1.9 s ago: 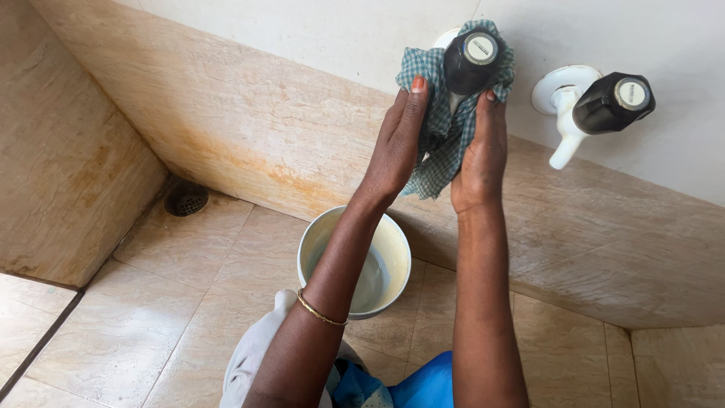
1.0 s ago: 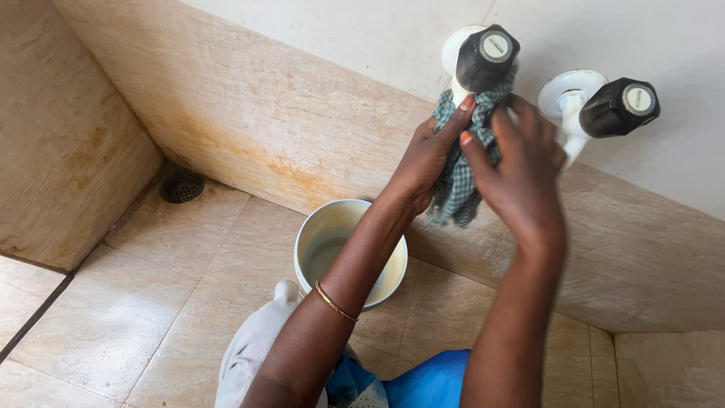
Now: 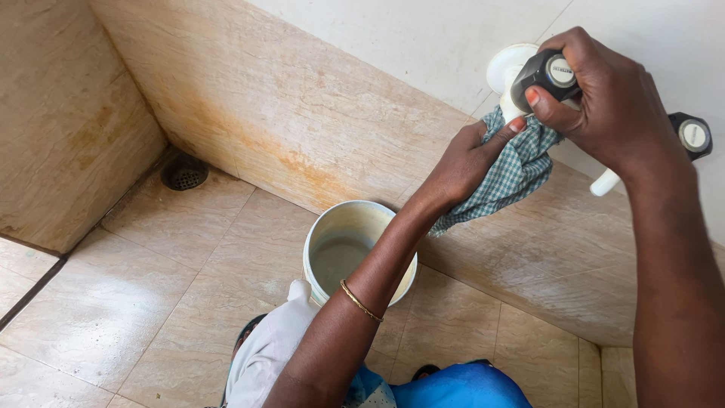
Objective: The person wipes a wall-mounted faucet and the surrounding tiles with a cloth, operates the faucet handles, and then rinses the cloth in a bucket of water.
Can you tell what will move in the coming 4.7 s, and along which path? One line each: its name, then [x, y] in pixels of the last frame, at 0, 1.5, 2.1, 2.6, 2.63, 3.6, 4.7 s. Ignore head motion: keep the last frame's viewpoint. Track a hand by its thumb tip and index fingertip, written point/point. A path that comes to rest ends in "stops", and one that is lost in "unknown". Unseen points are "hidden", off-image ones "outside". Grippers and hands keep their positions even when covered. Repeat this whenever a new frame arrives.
green checkered cloth: [510, 170] [495, 177] [493, 174] [493, 172] [494, 173] [498, 172] [486, 185]
black faucet knob: [547, 79] [543, 78] [534, 78] [529, 77] [529, 77] [533, 79] [538, 84]
left hand: [520, 123]/[506, 164] [514, 148]/[489, 161] [508, 143]/[485, 160] [508, 137]/[483, 160] [508, 138]/[482, 160] [516, 137]/[481, 168] [508, 143]/[477, 166]
right hand: [519, 102]/[548, 64] [529, 125]/[532, 42] [524, 116]/[527, 52] [492, 85]/[529, 62] [494, 84]/[530, 62] [514, 71]/[527, 76] [487, 98]/[532, 58]

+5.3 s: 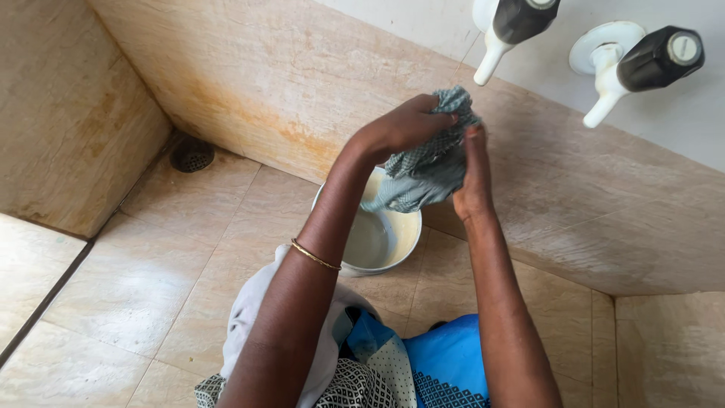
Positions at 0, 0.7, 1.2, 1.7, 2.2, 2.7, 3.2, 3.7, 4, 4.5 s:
green checkered cloth: [431, 159] [387, 186] [359, 229] [355, 223] [357, 225] [364, 221] [362, 233] [380, 200] [381, 193] [408, 184]
left hand: [457, 115]/[460, 121] [404, 155]/[388, 146] [357, 201]/[355, 199] [354, 238]/[348, 230] [352, 248]/[346, 244] [353, 234]/[349, 234] [371, 198]/[367, 197] [421, 147]/[417, 147] [400, 146]/[397, 143] [407, 169]/[406, 157]
right hand: [475, 127]/[469, 104] [447, 164]/[438, 171] [374, 207]/[381, 205] [353, 251]/[345, 237] [355, 251]/[356, 237] [363, 250]/[360, 242] [376, 222]/[377, 218] [391, 173]/[400, 146] [392, 180]/[392, 170] [417, 160]/[424, 153]

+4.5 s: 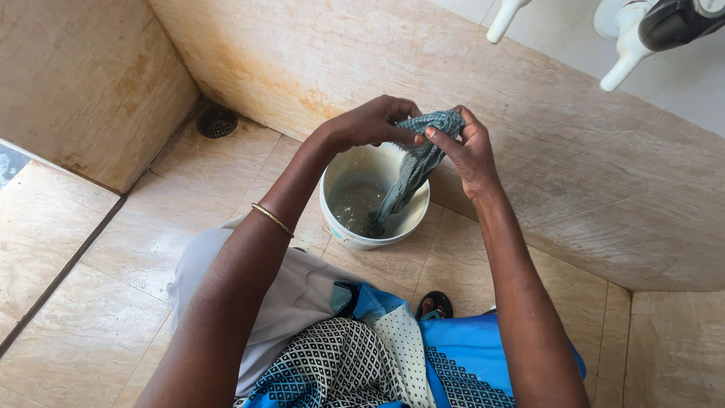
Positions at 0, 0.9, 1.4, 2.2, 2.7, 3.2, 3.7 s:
green checkered cloth: [419, 156] [401, 135] [400, 173] [388, 145] [394, 163] [381, 160] [387, 157]
left hand: [419, 140]/[420, 129] [377, 92]/[382, 83] [419, 129]/[419, 105] [396, 107]/[393, 107] [414, 126]/[408, 125] [389, 112]/[384, 110] [385, 106]/[383, 103]
right hand: [430, 130]/[438, 123] [485, 111]/[472, 117] [435, 120]/[430, 122] [423, 138]/[427, 147] [423, 133]/[419, 134] [416, 156]/[420, 150] [435, 161]/[444, 163]

